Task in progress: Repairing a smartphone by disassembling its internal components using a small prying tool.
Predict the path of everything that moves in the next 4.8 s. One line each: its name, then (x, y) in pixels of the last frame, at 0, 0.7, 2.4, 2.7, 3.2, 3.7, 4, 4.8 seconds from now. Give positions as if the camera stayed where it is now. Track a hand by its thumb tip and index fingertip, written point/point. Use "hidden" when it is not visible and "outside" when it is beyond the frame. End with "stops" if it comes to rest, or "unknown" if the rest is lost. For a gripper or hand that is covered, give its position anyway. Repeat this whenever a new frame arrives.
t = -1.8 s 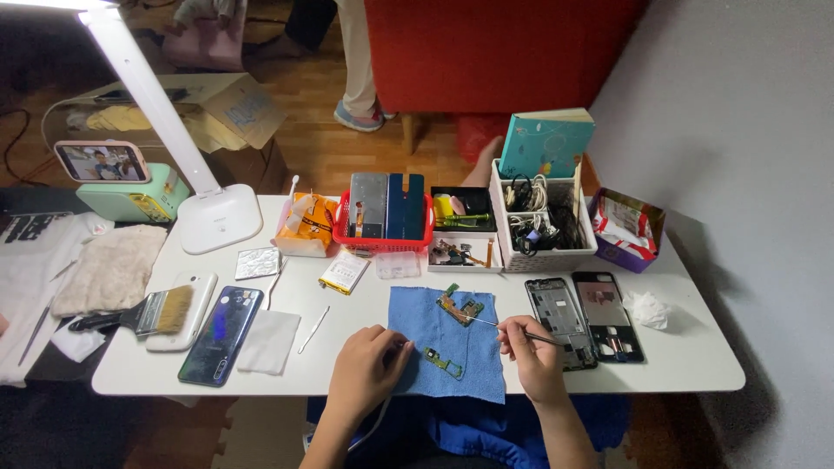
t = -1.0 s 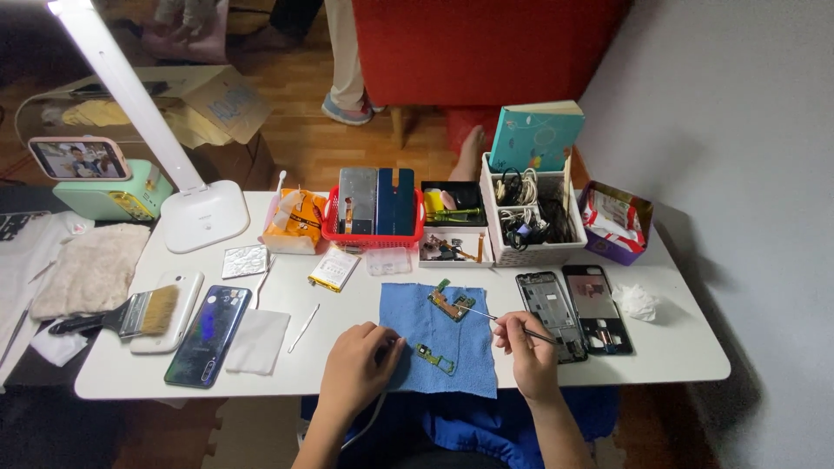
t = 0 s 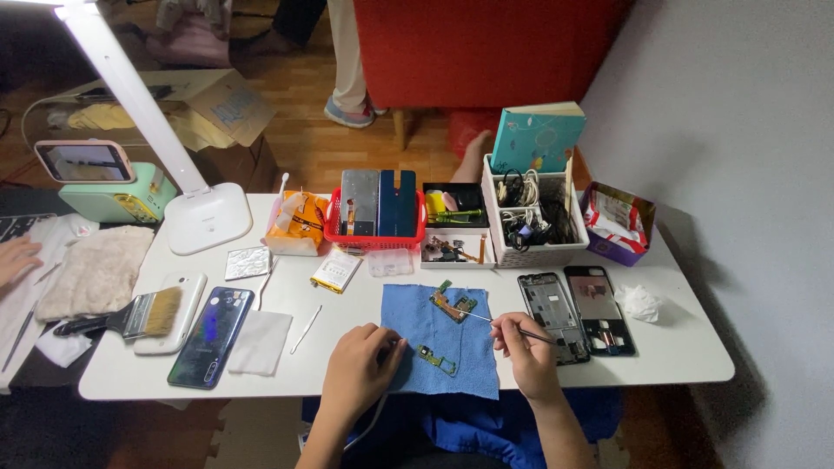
left hand: (408, 347)/(398, 346) (407, 345)/(397, 348) (259, 312)/(326, 267) (177, 315)/(230, 252) (436, 364)/(431, 342) (431, 355)/(427, 344) stops

